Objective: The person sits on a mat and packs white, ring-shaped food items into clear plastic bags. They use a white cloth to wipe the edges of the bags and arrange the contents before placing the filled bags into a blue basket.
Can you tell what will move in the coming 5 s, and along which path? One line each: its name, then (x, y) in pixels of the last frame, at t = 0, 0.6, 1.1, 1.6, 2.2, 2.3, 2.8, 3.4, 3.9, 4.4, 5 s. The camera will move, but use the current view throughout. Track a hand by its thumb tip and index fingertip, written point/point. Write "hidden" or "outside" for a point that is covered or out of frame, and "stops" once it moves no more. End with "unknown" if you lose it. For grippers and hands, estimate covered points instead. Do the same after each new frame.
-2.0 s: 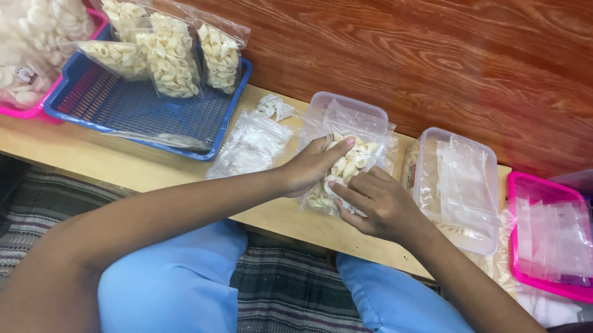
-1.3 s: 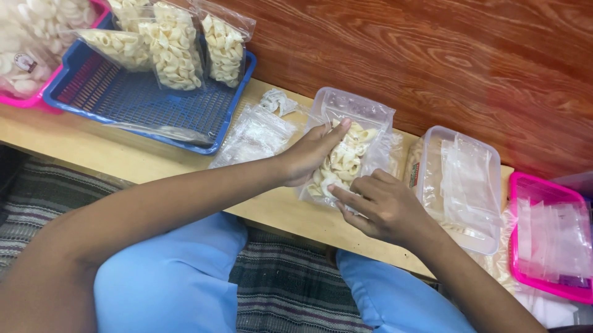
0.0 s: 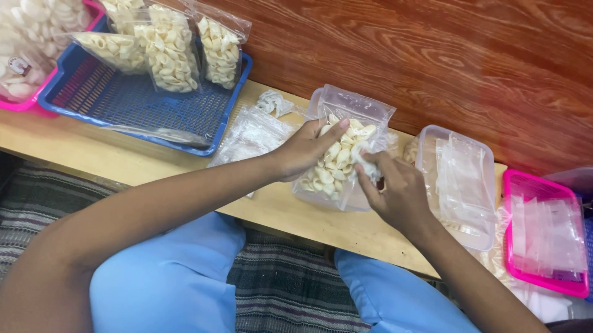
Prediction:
clear zip bag of white ring-shaped food: (342, 151) (336, 149) (329, 146) (330, 144) (332, 145) (332, 148) (338, 152) (339, 172) (343, 176) (337, 181) (339, 172)
small white wiping cloth: (368, 162) (369, 177) (360, 196) (352, 177) (332, 172) (324, 185) (322, 180) (344, 163) (359, 147) (355, 148) (374, 135)
left hand: (342, 118)/(347, 138) (324, 116)/(334, 129) (313, 106)/(325, 117) (312, 104)/(326, 119) (325, 109)/(335, 122) (318, 105)/(325, 118) (332, 106)/(344, 125) (336, 118)/(353, 139) (350, 131)/(366, 152) (355, 213)/(366, 175) (349, 166)/(362, 143)
right hand: (355, 170)/(362, 163) (358, 178)/(361, 173) (351, 202)/(349, 195) (344, 181)/(341, 170) (335, 183)/(329, 172) (326, 196)/(316, 188) (326, 199)/(316, 184) (341, 178)/(336, 169) (357, 157)/(354, 148) (349, 158)/(349, 148) (373, 149)/(372, 129)

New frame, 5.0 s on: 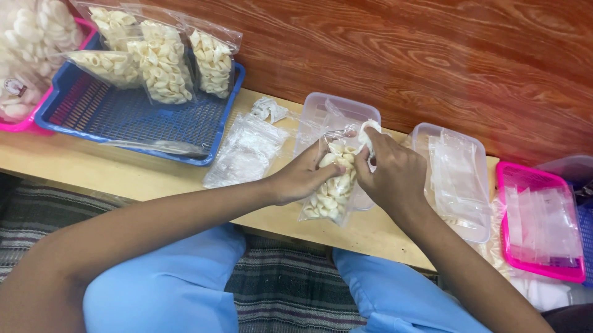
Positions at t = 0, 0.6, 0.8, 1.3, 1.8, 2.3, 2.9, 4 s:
clear zip bag of white ring-shaped food: (335, 173) (329, 172) (334, 171) (333, 167) (334, 162) (327, 173) (333, 165) (348, 134)
small white wiping cloth: (368, 135) (343, 140) (369, 134) (363, 140) (364, 141) (339, 154) (384, 124) (372, 125)
left hand: (345, 167)/(357, 143) (349, 168)/(353, 153) (344, 166)/(353, 148) (346, 167)/(351, 145) (352, 166)/(353, 144) (352, 174)/(353, 157) (340, 163)/(346, 146) (358, 181)/(327, 106)
right hand: (368, 148)/(366, 129) (346, 159)/(338, 141) (370, 150)/(369, 128) (353, 160)/(348, 141) (366, 161)/(364, 123) (348, 170)/(339, 156) (391, 138)/(388, 123) (351, 137)/(366, 126)

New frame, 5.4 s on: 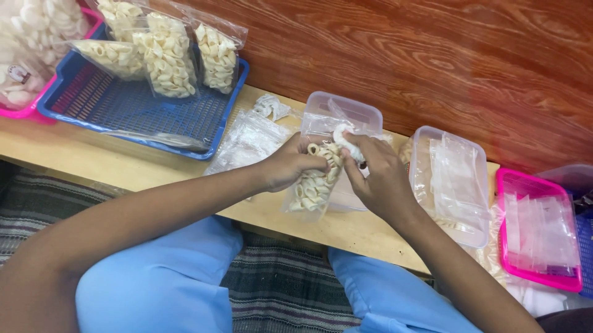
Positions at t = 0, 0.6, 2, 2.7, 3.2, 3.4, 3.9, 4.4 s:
clear zip bag of white ring-shaped food: (319, 168) (322, 169) (317, 188) (326, 178) (327, 180) (326, 183) (328, 194) (330, 185)
small white wiping cloth: (347, 142) (366, 142) (339, 152) (363, 156) (367, 164) (363, 160) (347, 164) (369, 162)
left hand: (328, 169)/(342, 154) (338, 171)/(349, 157) (342, 183)/(354, 177) (336, 181)/(348, 162) (339, 184)/(357, 165) (341, 190)/(361, 177) (349, 198)/(366, 184) (345, 191)/(362, 168)
right hand: (343, 152)/(342, 138) (365, 148)/(360, 138) (331, 161)/(330, 151) (357, 163)/(361, 157) (358, 168)/(359, 165) (357, 163)/(353, 155) (345, 165)/(332, 153) (362, 169)/(358, 159)

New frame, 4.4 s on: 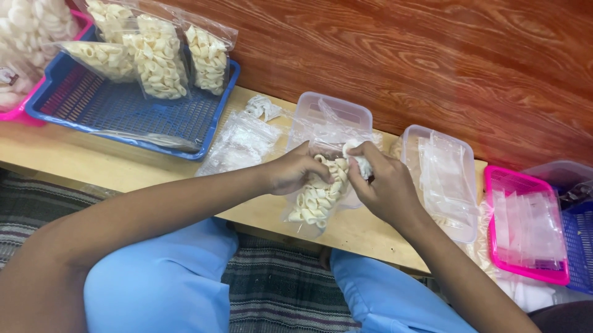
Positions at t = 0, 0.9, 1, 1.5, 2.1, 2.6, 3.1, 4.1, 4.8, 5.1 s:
small white wiping cloth: (358, 159) (386, 137) (386, 136) (371, 147) (332, 155) (332, 154) (331, 155) (311, 166) (307, 184) (310, 184)
left hand: (335, 189)/(352, 165) (336, 169)/(354, 147) (326, 167)/(340, 142) (328, 170)/(344, 145) (333, 184)/(348, 168) (332, 186)/(347, 170) (327, 137)/(348, 156) (316, 113)/(336, 146) (328, 143)/(337, 143) (323, 146)/(333, 142)
right hand: (351, 166)/(347, 157) (385, 145)/(382, 130) (385, 143)/(378, 131) (369, 149)/(364, 141) (330, 158)/(318, 148) (328, 154)/(319, 148) (327, 156)/(320, 148) (315, 182)/(308, 171) (314, 198)/(304, 189) (318, 199)/(303, 189)

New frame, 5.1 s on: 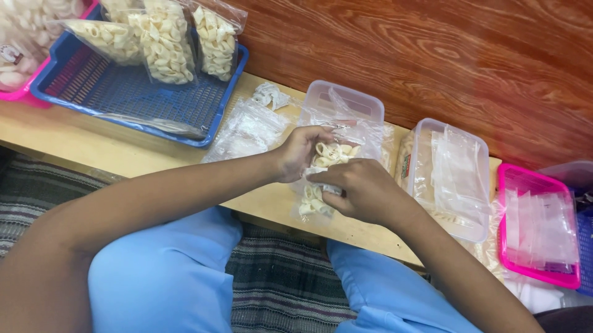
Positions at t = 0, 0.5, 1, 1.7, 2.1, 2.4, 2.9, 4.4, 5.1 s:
clear zip bag of white ring-shaped food: (329, 169) (323, 167) (322, 167) (323, 165) (322, 166) (320, 168) (316, 164) (316, 151) (311, 148)
small white wiping cloth: (317, 176) (336, 143) (346, 148) (358, 146) (365, 142) (363, 141) (351, 150) (383, 133) (355, 142)
left hand: (332, 136)/(342, 132) (339, 122)/(346, 128) (343, 125)/(349, 130) (337, 112)/(350, 115) (338, 116)/(352, 117) (336, 115)/(349, 119) (328, 108)/(339, 113) (328, 136)/(328, 124) (322, 139)/(325, 122)
right hand: (325, 191)/(310, 180) (341, 160)/(330, 141) (341, 162)/(336, 148) (355, 159)/(353, 144) (361, 154)/(360, 142) (358, 155)/(358, 140) (349, 162)/(348, 150) (383, 134)/(382, 115) (351, 146)/(347, 134)

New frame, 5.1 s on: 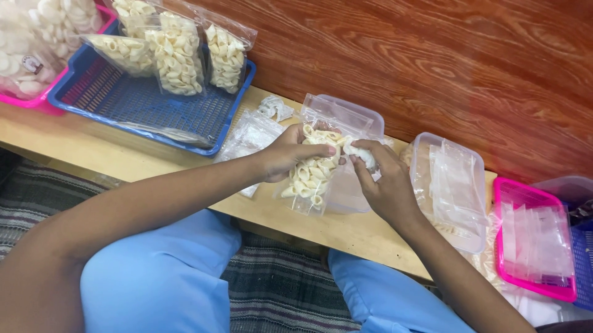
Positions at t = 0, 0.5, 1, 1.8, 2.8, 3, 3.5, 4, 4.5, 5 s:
small white wiping cloth: (359, 154) (355, 176) (355, 168) (348, 174) (331, 216) (339, 188) (329, 191) (299, 198) (293, 195) (294, 196)
left hand: (327, 150)/(330, 134) (323, 147)/(324, 132) (323, 149)/(324, 134) (324, 143)/(322, 127) (328, 143)/(328, 124) (326, 140)/(328, 122) (333, 136)/(332, 126) (324, 123)/(337, 129) (313, 119)/(332, 129) (311, 114)/(335, 125)
right hand: (355, 157)/(352, 146) (345, 179)/(342, 167) (347, 175)/(344, 162) (344, 180)/(340, 169) (325, 218)/(322, 218) (332, 190)/(325, 181) (325, 195)/(313, 185) (303, 212)/(294, 206) (292, 208)/(289, 202) (298, 214)/(289, 203)

